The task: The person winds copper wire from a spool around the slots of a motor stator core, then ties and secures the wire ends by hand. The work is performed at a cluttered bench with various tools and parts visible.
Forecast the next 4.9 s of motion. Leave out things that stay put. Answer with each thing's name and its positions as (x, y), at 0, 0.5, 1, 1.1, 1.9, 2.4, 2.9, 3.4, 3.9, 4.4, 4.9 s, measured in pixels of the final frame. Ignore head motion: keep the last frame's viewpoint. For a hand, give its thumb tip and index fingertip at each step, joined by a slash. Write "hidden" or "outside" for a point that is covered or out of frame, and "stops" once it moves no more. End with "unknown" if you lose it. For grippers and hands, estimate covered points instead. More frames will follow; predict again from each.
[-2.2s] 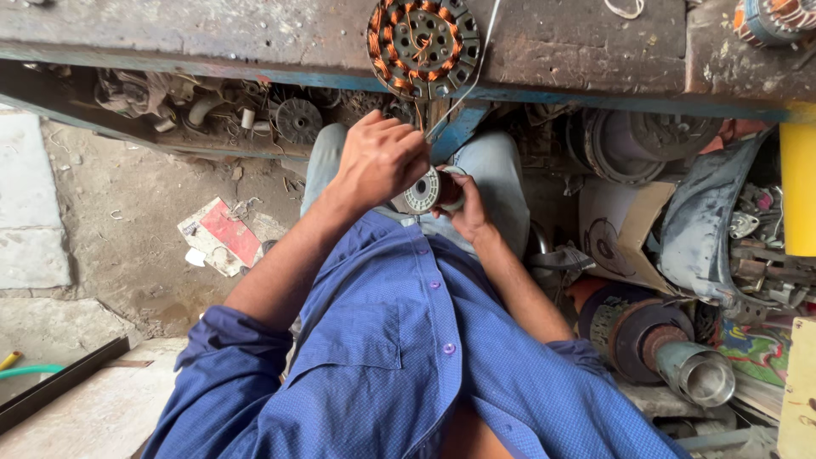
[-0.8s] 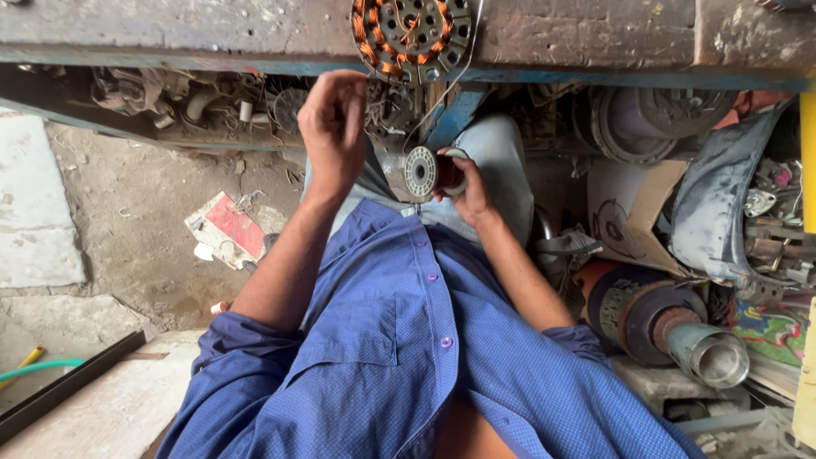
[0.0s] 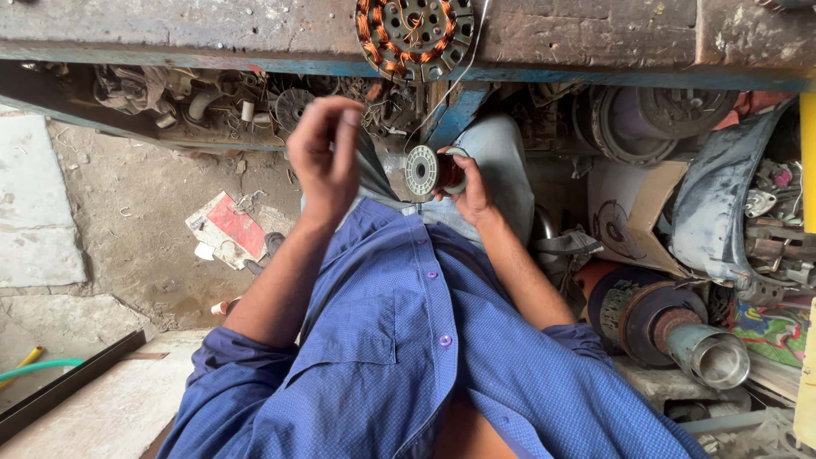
loose strand of copper wire: (375, 94) (366, 94) (380, 76) (383, 82) (345, 75) (400, 56) (405, 81) (425, 90) (426, 87) (407, 107) (429, 79)
left hand: (354, 114)/(358, 111) (355, 121)/(332, 100) (362, 88)/(362, 86) (366, 99)/(366, 94) (307, 79)/(312, 79) (394, 79)/(390, 39) (397, 88)/(390, 84) (437, 116)/(432, 107) (422, 108)/(420, 98) (384, 163)/(381, 155) (428, 100)/(429, 88)

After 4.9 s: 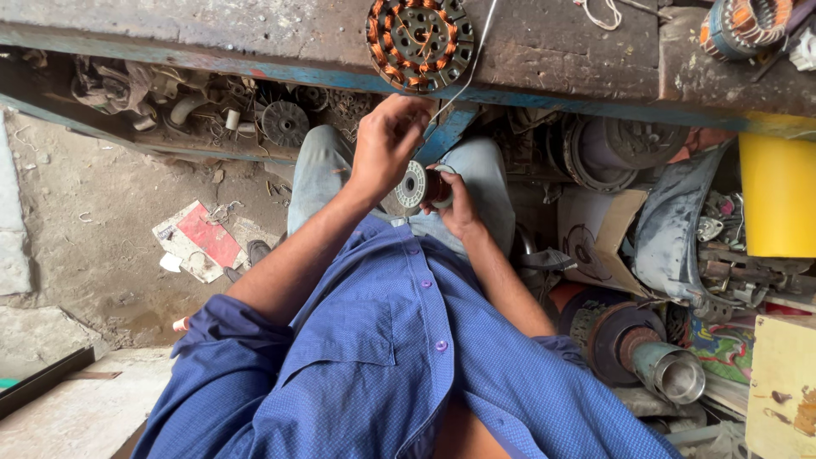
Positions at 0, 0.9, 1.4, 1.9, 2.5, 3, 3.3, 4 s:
loose strand of copper wire: (427, 98) (378, 103) (408, 120) (429, 97) (386, 107) (418, 111) (425, 105) (435, 95)
left hand: (425, 117)/(426, 107) (349, 122)/(359, 113) (381, 158)/(392, 144) (429, 115)/(432, 104) (369, 125)/(377, 129) (420, 146)/(418, 139) (429, 118)/(431, 119) (441, 115)/(448, 115)

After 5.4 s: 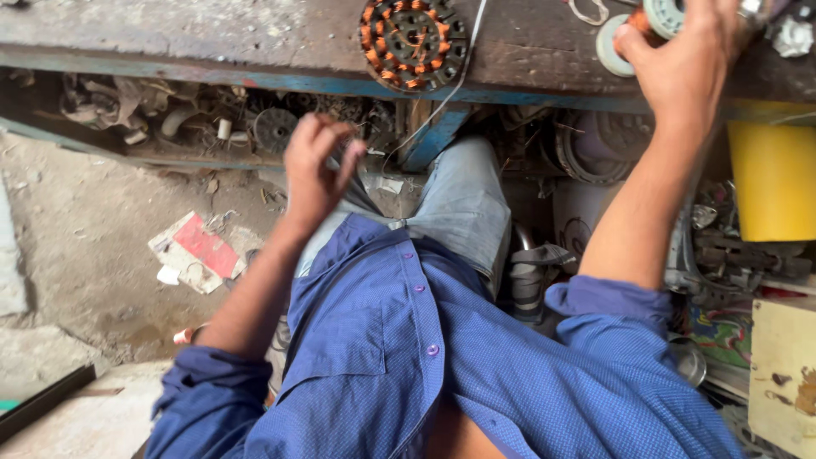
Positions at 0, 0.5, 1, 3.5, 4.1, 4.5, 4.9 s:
loose strand of copper wire: (380, 121) (414, 106) (422, 110) (443, 153) (379, 153) (424, 139) (409, 102)
left hand: (358, 142)/(347, 131) (300, 7)/outside (294, 14)/(289, 4) unknown
right hand: (630, 37)/outside (416, 126)/(409, 110) (429, 140)/(411, 138) (490, 223)/(477, 217) (351, 224)/(342, 226) (434, 203)/(429, 182) (410, 144)/(402, 117)

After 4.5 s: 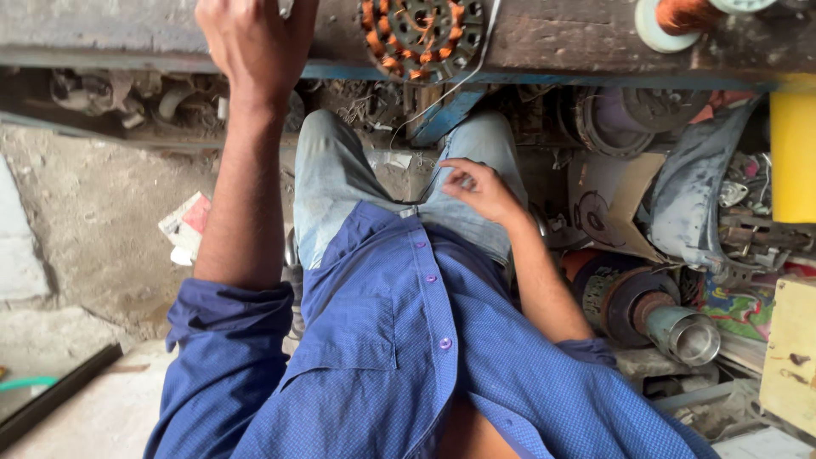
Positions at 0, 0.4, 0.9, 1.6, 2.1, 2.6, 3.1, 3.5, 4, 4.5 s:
loose strand of copper wire: (433, 121) (418, 86) (412, 99) (435, 132) (408, 117) (411, 92) (418, 105) (450, 106) (405, 122) (453, 116)
right hand: (444, 189)/(439, 167) (419, 132)/(410, 102) (407, 142)/(387, 132) (465, 199)/(447, 194) (405, 167)/(391, 152) (414, 114)/(392, 107) (430, 126)/(411, 125) (467, 143)/(446, 137) (396, 170)/(381, 163) (490, 156)/(476, 155)

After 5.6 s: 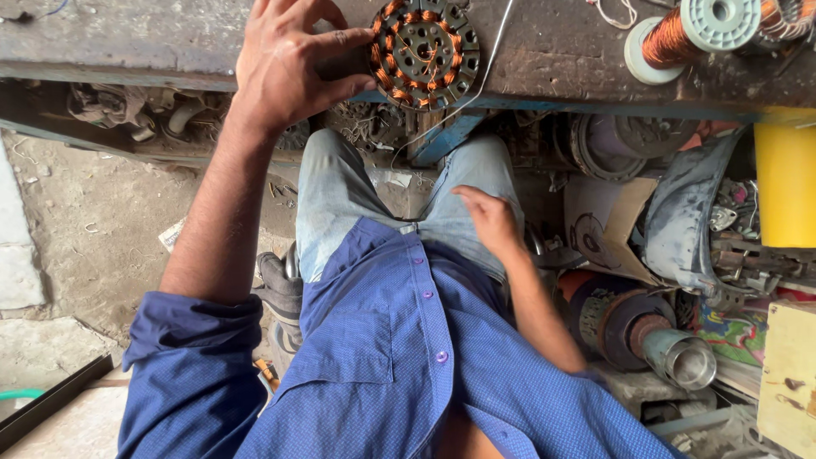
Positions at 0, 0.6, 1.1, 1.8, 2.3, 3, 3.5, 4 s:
loose strand of copper wire: (436, 145) (468, 140) (406, 149) (420, 115) (440, 114) (433, 134) (450, 133) (430, 146)
right hand: (463, 201)/(455, 191) (474, 231)/(461, 223) (398, 220)/(377, 213) (427, 137)/(410, 123) (453, 158)/(432, 138) (452, 181)/(439, 170) (490, 173)/(474, 169) (454, 199)/(429, 187)

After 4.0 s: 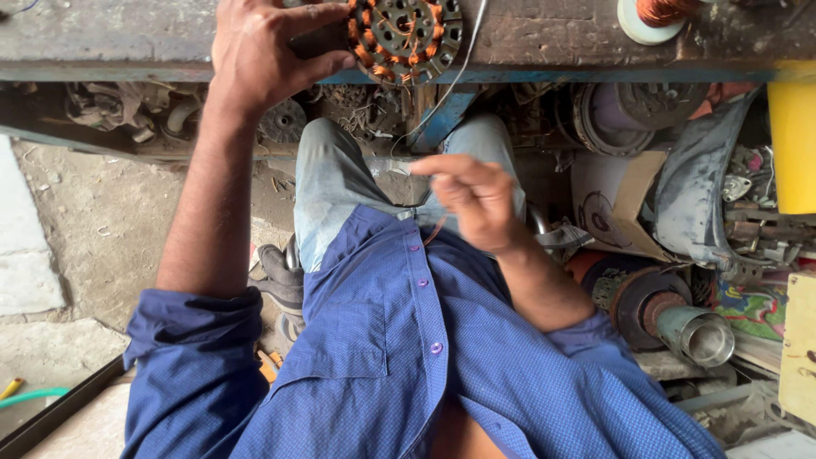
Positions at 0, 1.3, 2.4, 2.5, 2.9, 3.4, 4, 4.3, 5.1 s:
loose strand of copper wire: (414, 125) (446, 123) (426, 126) (427, 110) (405, 89) (428, 90) (393, 100) (407, 99) (449, 96)
right hand: (441, 179)/(416, 168) (500, 178)/(487, 171) (428, 191)/(424, 172) (438, 187)/(437, 142) (415, 105)/(398, 95) (440, 105)/(423, 104) (388, 130)/(371, 123) (407, 126)/(392, 122) (485, 125)/(468, 123)

